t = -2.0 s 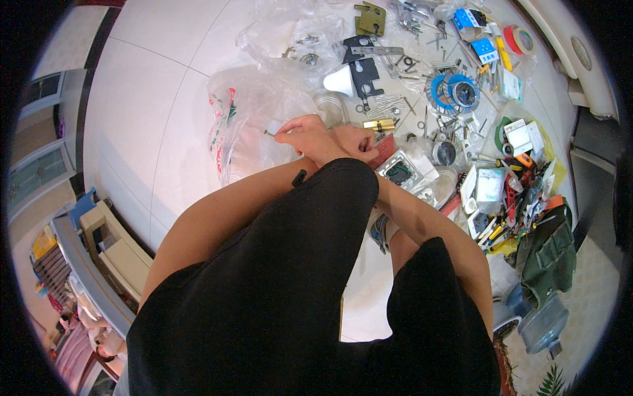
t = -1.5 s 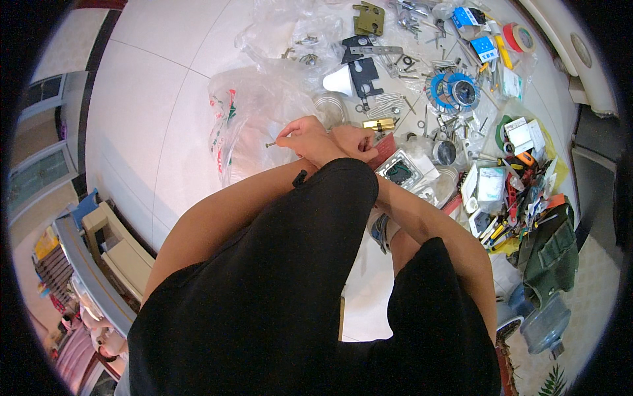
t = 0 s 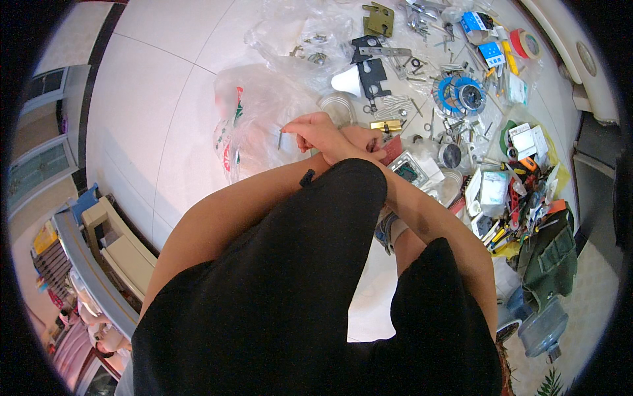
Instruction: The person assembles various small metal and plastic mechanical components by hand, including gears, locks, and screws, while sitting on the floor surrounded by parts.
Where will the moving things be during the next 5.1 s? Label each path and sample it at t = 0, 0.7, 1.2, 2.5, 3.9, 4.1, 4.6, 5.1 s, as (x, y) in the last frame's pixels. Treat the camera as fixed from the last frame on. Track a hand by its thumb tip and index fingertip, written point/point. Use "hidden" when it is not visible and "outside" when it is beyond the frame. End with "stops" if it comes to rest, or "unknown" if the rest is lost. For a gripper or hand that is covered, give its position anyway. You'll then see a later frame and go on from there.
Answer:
long metal screw: (280, 140) (411, 142) (480, 152) hidden (391, 140) (388, 132) (394, 121) (405, 139)
long metal screw: (416, 107) (416, 107) (416, 107) (416, 107) (416, 107) (417, 109) (419, 110) (409, 140)
left hand: (382, 154)/(373, 147) (335, 121)/(337, 123) (284, 120)/(282, 136) (316, 130)/(304, 139) (386, 147)/(386, 147) (382, 139)/(382, 139) (391, 132)/(392, 128) (397, 145)/(398, 140)
right hand: (285, 129)/(287, 135) (466, 147)/(462, 145) (478, 154)/(478, 151) (451, 131)/(452, 124) (424, 132)/(425, 125) (418, 114)/(424, 109) (418, 123)/(422, 118) (412, 148)/(409, 142)

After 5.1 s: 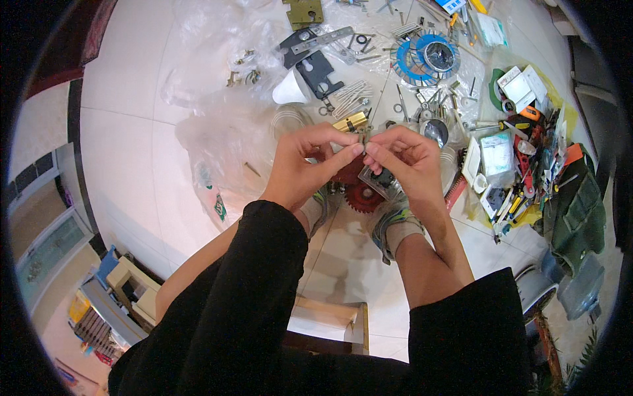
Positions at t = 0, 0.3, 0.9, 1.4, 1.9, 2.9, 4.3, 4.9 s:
long metal screw: (362, 141) (365, 146) (372, 147) (369, 155) (375, 166) (357, 147) hidden hidden
long metal screw: (366, 142) (370, 147) (377, 148) (374, 157) (379, 165) (366, 154) hidden (205, 203)
left hand: (354, 151)/(354, 145) (360, 157)/(360, 152) (364, 159)/(366, 152) (361, 166)/(363, 161) (362, 173)/(364, 167) (355, 157)/(358, 152) (361, 167)/(361, 165) (374, 177)/(369, 173)
right hand: (372, 149)/(369, 142) (375, 156)/(373, 152) (381, 157)/(377, 155) (379, 166)/(376, 165) (381, 176)/(379, 173) (365, 164)/(362, 163) (325, 177)/(326, 170) (211, 214)/(221, 200)

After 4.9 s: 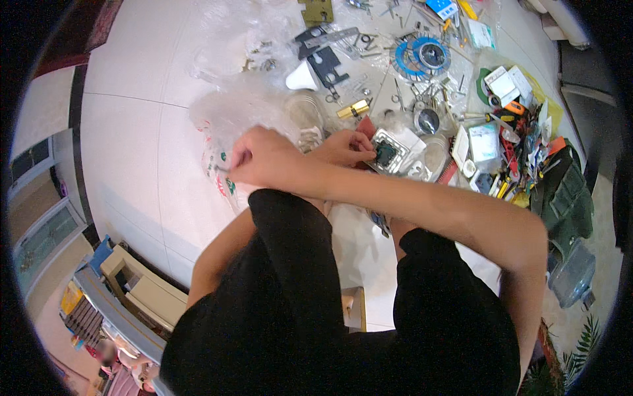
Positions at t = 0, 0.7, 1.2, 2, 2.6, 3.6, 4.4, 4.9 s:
long metal screw: (222, 169) (238, 169) stops
left hand: (373, 157)/(369, 155) (373, 151)/(375, 151) (372, 149)/(375, 149) (368, 151)/(372, 149) (372, 145)/(376, 143) (372, 154)/(374, 151) stops
right hand: (228, 178)/(237, 168) (246, 177)/(251, 175) (247, 174)/(254, 172) (242, 177)/(248, 172) stops

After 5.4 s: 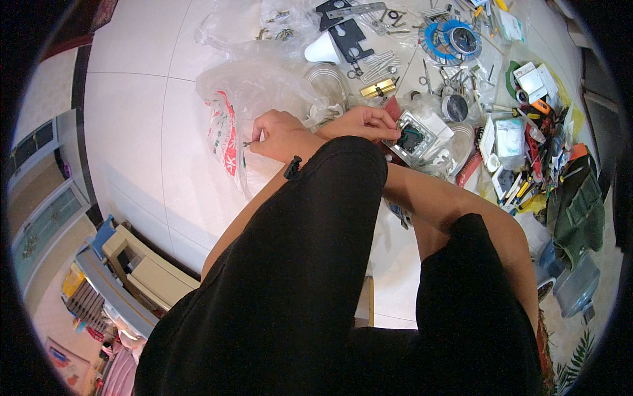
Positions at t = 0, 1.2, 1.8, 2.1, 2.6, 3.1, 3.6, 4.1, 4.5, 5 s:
long metal screw: (399, 130) (398, 123) (398, 121) (398, 121) (395, 116) (393, 110) (390, 105) (397, 102) (377, 95) (389, 101)
long metal screw: (247, 144) (248, 145) (246, 148) (251, 146) (259, 141) (268, 136) stops
left hand: (395, 136)/(395, 133) (395, 127)/(396, 126) (394, 126)/(394, 124) (394, 125)/(395, 124) (395, 124)/(398, 123) (381, 109)/(385, 106) (386, 108)/(389, 108) (387, 108)/(392, 106) (377, 106)/(381, 105) (389, 111)/(388, 110)
right hand: (252, 150)/(259, 144) (251, 143)/(259, 138) (250, 144)/(258, 143) (249, 142)/(257, 142) (255, 138)/(259, 138) (380, 101)/(385, 96) (393, 117)/(395, 114) (400, 111)/(403, 109) (384, 101)/(385, 101) (397, 110)/(398, 108)

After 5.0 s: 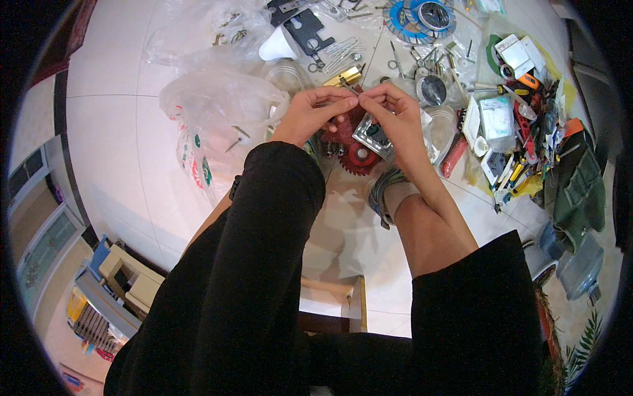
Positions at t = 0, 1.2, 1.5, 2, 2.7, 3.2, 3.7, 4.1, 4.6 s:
long metal screw: (352, 91) (353, 96) (360, 102) (366, 108) (354, 97) (203, 160) (227, 149) stops
left hand: (353, 103)/(354, 101) (348, 100)/(353, 98) (351, 107)/(356, 101) (356, 112)/(361, 105) (349, 106)/(354, 99) (360, 107)/(368, 101) (346, 98)/(357, 96) (345, 98)/(355, 95) (342, 95)/(353, 92)
right hand: (362, 100)/(363, 98) (355, 111)/(363, 109) (355, 114)/(365, 109) (358, 115)/(367, 106) (362, 102)/(364, 95) (219, 162)/(220, 151) (233, 151)/(241, 143) (235, 152)/(238, 141) (233, 150)/(238, 139)

